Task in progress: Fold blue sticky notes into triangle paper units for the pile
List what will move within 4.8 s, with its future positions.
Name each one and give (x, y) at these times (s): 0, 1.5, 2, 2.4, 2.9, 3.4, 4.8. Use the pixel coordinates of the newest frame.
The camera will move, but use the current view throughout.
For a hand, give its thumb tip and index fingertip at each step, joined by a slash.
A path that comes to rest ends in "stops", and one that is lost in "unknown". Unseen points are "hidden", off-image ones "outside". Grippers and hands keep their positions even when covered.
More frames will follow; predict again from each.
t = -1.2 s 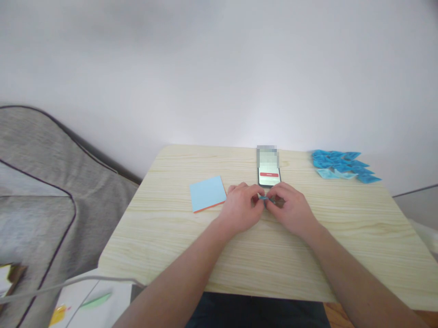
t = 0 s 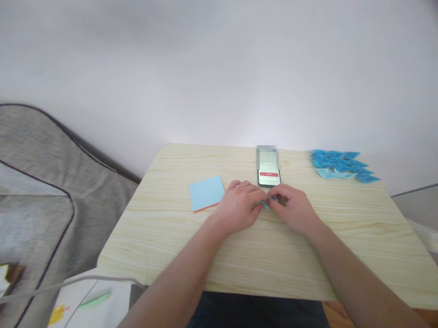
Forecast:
light blue folded paper unit: (267, 201) (267, 194) (267, 193) (268, 193) (269, 193) (273, 196) (274, 193)
left hand: (259, 205)/(267, 204) (265, 197)/(262, 197) (264, 196)/(261, 194) (266, 197)/(263, 186) (267, 195)/(263, 191) (269, 195)/(266, 202) (269, 197)/(270, 192)
right hand: (270, 201)/(269, 201) (270, 198)/(274, 195) (268, 197)/(269, 191) (269, 198)/(272, 200) (269, 198)/(271, 203) (268, 201)/(269, 205) (286, 192)/(278, 187)

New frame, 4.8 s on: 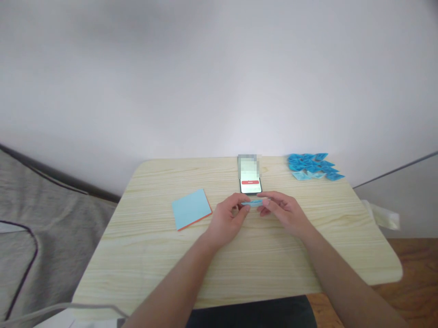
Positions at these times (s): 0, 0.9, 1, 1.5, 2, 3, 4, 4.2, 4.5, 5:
light blue folded paper unit: (254, 203) (262, 211) (263, 213) (262, 215) (263, 216) (330, 178) (327, 181) (323, 182) stops
left hand: (249, 207)/(251, 202) (255, 217)/(259, 218) (254, 218)/(258, 218) (252, 217)/(256, 219) (254, 219)/(264, 213) (254, 218)/(261, 211) (199, 221)/(198, 206) (192, 226)/(193, 212) (191, 225)/(190, 213) (185, 220)/(189, 212)
right hand: (264, 202)/(257, 196) (265, 214)/(261, 212) (264, 214)/(261, 213) (261, 216)/(260, 216) (271, 215)/(267, 214) (331, 180)/(328, 179) (324, 183)/(322, 180) (326, 184)/(325, 180) (314, 184)/(313, 181) (200, 218)/(201, 212)

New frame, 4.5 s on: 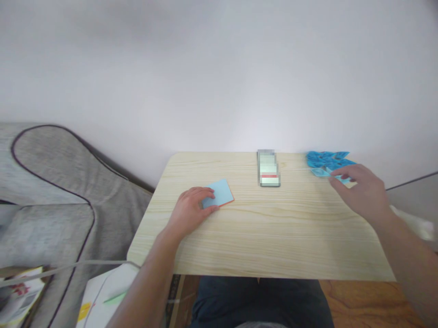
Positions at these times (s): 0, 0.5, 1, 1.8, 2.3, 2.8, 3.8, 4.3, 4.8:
light blue sticky note sheet: (218, 193) (218, 193) (218, 193) (216, 193) (217, 194) (217, 198) (282, 212) (282, 226) (275, 216)
left hand: (217, 206)/(216, 197) (212, 202)/(216, 195) (211, 196)/(209, 186) (210, 195)/(210, 185) (208, 194)/(211, 188) (207, 196)/(208, 193) (266, 217)/(273, 196) (265, 230)/(275, 227) (267, 228)/(269, 226)
right hand: (333, 178)/(333, 175) (225, 201)/(225, 197) (224, 201)/(225, 197) (225, 201)/(226, 197) (225, 201)/(226, 197) (229, 199)/(231, 199) (294, 204)/(293, 204) (285, 211)/(286, 214) (287, 234)/(283, 217)

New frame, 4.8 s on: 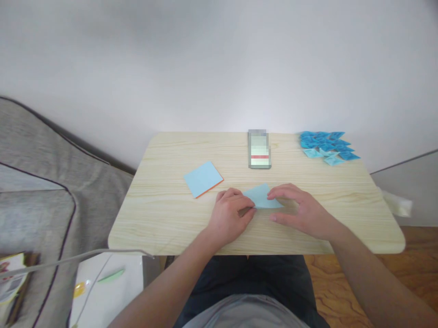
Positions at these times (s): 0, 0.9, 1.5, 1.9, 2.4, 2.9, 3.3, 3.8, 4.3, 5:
light blue sticky note sheet: (261, 198) (254, 197) stops
left hand: (253, 210)/(255, 208) (238, 207)/(246, 202) (238, 204)/(245, 199) (239, 211)/(250, 202) (240, 211)/(249, 204) stops
right hand: (273, 215)/(269, 198) (256, 195)/(256, 194) (254, 194)/(255, 195) (255, 194)/(255, 195) (262, 190)/(262, 186) stops

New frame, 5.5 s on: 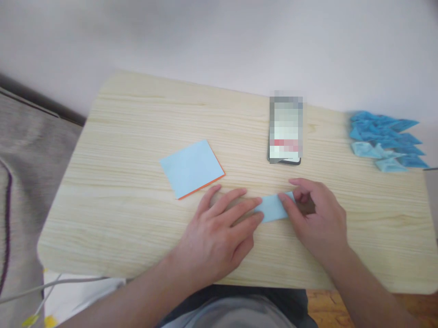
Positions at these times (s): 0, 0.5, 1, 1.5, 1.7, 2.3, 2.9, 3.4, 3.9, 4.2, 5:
light blue sticky note sheet: (274, 207) (273, 208) (273, 210) (275, 212) (278, 210) (309, 199) (285, 203) (285, 204) (284, 205) (285, 206) (292, 218)
left hand: (252, 232)/(266, 220) (248, 237)/(268, 227) (249, 239)/(267, 229) (264, 233)/(269, 218) (269, 228)/(271, 219) (296, 214)/(289, 189) (290, 194)/(283, 186) (292, 195)/(284, 187) (293, 194)/(284, 190) (292, 195)/(285, 192) (298, 201)/(280, 204)
right hand: (285, 197)/(290, 183) (285, 197)/(286, 189) (290, 201)/(289, 193) (290, 203)/(288, 200) (295, 202)/(291, 202) (309, 207)/(306, 204) (292, 200)/(287, 201) (292, 200)/(288, 196) (292, 202)/(288, 198) (293, 202)/(288, 198) (301, 195)/(294, 201)

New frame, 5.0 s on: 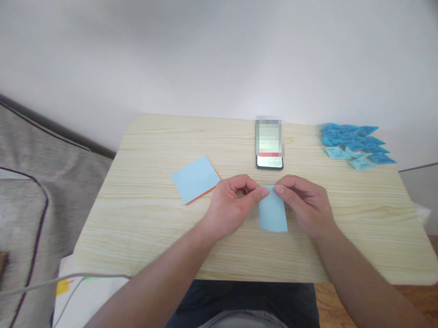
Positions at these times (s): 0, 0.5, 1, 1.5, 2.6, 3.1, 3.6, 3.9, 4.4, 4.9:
light blue sticky note sheet: (272, 208) (273, 202) (269, 192) (269, 189) (268, 186) (267, 187) (268, 190) (273, 196) (271, 200) (271, 200)
left hand: (273, 192)/(262, 198) (272, 191)/(261, 203) (269, 188)/(262, 199) (266, 184)/(262, 195) (265, 180)/(259, 196) (270, 189)/(268, 192) (270, 191)/(268, 197) (276, 196)/(268, 206) (272, 191)/(265, 203) (271, 191)/(265, 202)

